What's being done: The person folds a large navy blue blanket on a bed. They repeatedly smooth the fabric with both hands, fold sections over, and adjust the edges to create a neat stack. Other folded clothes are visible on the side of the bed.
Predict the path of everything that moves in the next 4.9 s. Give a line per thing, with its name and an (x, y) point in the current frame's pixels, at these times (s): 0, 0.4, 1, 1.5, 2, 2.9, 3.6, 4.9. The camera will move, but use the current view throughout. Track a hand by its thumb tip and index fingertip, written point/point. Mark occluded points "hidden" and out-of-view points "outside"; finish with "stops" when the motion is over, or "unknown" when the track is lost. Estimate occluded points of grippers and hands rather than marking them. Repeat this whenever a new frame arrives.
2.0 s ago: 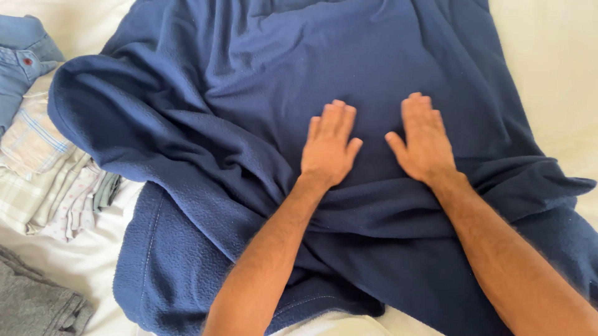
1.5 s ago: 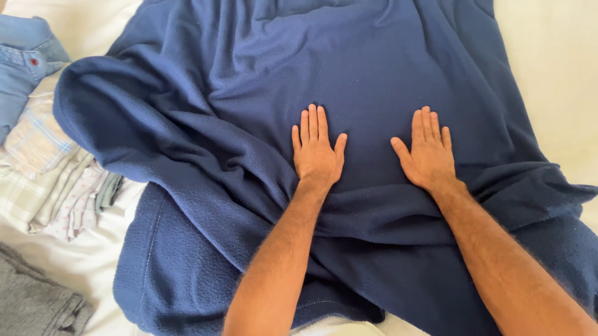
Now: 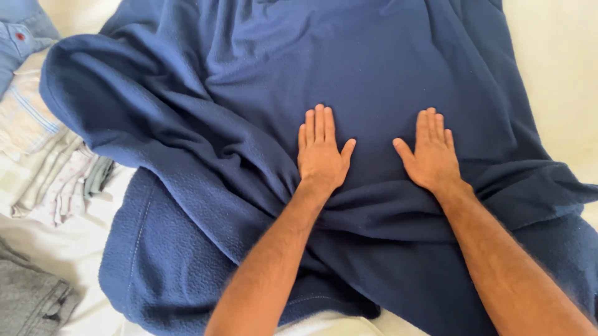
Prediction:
navy blue fleece blanket: (316, 149) (321, 141) (316, 133) (316, 121) (316, 120) (324, 126) (323, 136) (332, 101)
left hand: (354, 140)/(329, 108) (350, 140)/(318, 112) (342, 130)/(325, 98) (387, 113)/(387, 80) (359, 98)/(344, 66) (373, 135)/(373, 97) (352, 123)/(335, 93) (377, 82)/(364, 52)
right hand: (397, 141)/(427, 111) (440, 126)/(490, 105) (446, 125)/(502, 98) (400, 124)/(423, 90) (412, 119)/(450, 94) (415, 131)/(461, 107) (416, 136)/(465, 117) (439, 93)/(474, 65)

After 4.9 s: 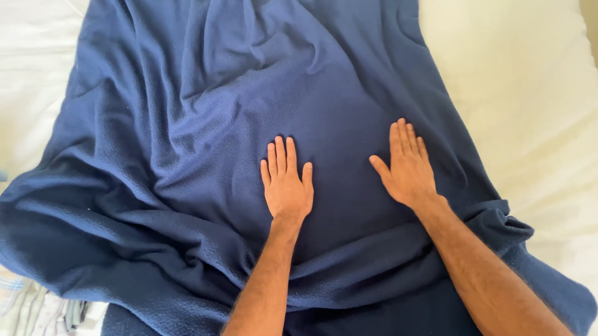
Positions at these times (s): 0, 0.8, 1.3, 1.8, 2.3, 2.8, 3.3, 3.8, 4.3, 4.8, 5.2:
navy blue fleece blanket: (271, 191) (267, 190) (257, 161) (260, 132) (248, 147) (261, 168) (267, 187) (262, 191) (258, 179) stops
left hand: (309, 164)/(288, 138) (343, 159)/(327, 131) (381, 188)/(380, 154) (374, 194)/(376, 160) (372, 190)/(374, 158) (385, 216)/(387, 177) (388, 222)/(391, 188) (342, 178)/(335, 145) (307, 183)/(295, 151) (334, 145)/(332, 117) (287, 144)/(273, 115)
right hand: (372, 158)/(396, 124) (369, 160)/(387, 129) (428, 42)/(431, 48) outside (451, 94)/(455, 116) (469, 134)/(470, 147) (471, 198)/(484, 201) (390, 161)/(403, 128) (416, 115)/(442, 88) (354, 142)/(367, 111) (384, 130)/(412, 105)

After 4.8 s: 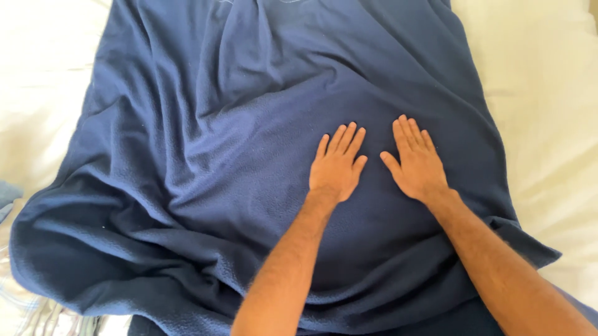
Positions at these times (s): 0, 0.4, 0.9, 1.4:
navy blue fleece blanket: (282, 196) (282, 197) (294, 211) (296, 222)
left hand: (364, 159)/(360, 129) (315, 159)/(299, 130) (364, 191)/(361, 160) (343, 196)/(332, 165)
right hand: (384, 154)/(397, 122) (415, 141)/(445, 113) (382, 182)/(396, 149) (392, 186)/(419, 157)

